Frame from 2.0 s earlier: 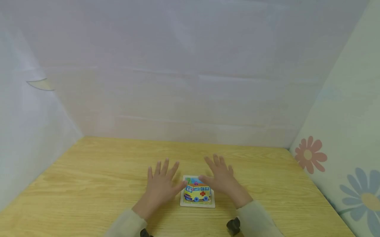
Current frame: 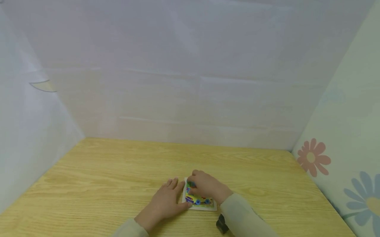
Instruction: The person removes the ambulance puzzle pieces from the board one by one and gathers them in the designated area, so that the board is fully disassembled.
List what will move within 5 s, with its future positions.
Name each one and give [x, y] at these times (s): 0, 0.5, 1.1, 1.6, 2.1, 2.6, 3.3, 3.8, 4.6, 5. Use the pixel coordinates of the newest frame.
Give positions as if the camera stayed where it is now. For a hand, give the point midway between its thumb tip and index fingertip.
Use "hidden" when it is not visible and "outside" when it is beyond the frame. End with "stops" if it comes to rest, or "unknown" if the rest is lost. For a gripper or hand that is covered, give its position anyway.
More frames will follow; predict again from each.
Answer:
right hand: [182, 187] [182, 188] [182, 186] [183, 187] [182, 185] [181, 185] [182, 184] [181, 184] [182, 184] [183, 179]

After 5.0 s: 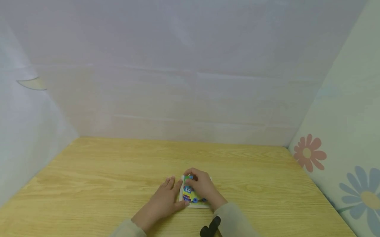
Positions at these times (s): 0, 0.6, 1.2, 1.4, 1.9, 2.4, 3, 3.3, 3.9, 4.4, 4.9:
green and blue corner puzzle piece: [189, 179] [194, 171] [207, 169] [212, 170] [217, 176] stops
right hand: [180, 178] [187, 169] [202, 164] [207, 165] [212, 173] [212, 176] [212, 176] [212, 176] [209, 167] [200, 170] [191, 175]

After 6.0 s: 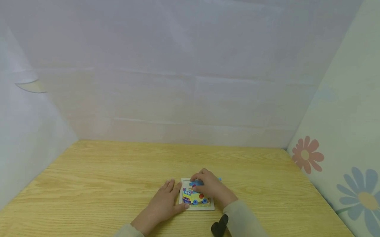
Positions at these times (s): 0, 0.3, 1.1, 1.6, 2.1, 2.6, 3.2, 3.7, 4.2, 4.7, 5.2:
blue puzzle piece with red siren: [196, 184] [196, 184] [195, 183] [195, 183] [196, 182] [195, 183] [196, 180] [202, 175] [211, 176] [218, 177] [224, 178]
right hand: [187, 185] [185, 186] [186, 187] [186, 186] [187, 184] [188, 183] [190, 176] [197, 171] [205, 171] [214, 172] [220, 174]

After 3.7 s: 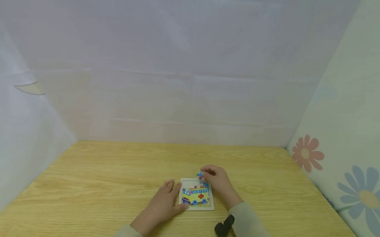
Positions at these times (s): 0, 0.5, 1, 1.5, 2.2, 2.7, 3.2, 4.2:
blue puzzle piece with red siren: [202, 175] [210, 176] [217, 177] [223, 178] [227, 180] stops
right hand: [197, 171] [205, 171] [213, 171] [220, 173] [223, 177] [223, 177] [224, 176] [214, 166]

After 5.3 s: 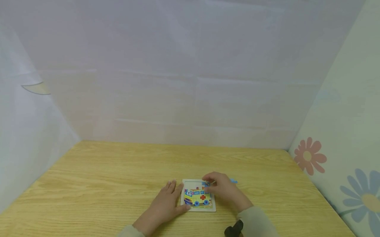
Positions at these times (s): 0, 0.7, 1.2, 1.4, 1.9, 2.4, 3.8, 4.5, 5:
light blue corner puzzle piece: [206, 184] [206, 184] [206, 184] [206, 184] [206, 184] [206, 184] [209, 181] [215, 174] [222, 174]
right hand: [198, 184] [196, 187] [197, 188] [197, 189] [198, 188] [197, 187] [199, 181] [209, 173] [217, 173]

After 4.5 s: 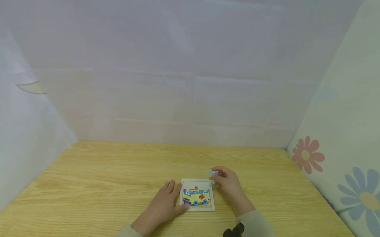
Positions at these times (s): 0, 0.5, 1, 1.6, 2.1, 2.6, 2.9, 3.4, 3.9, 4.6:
light blue corner puzzle piece: [213, 174] [220, 174] [228, 174] [237, 174] [241, 178] [241, 178] [241, 180] stops
right hand: [207, 172] [216, 172] [223, 173] [232, 172] [235, 176] [236, 177] [236, 178] [237, 175] [228, 170] [205, 178]

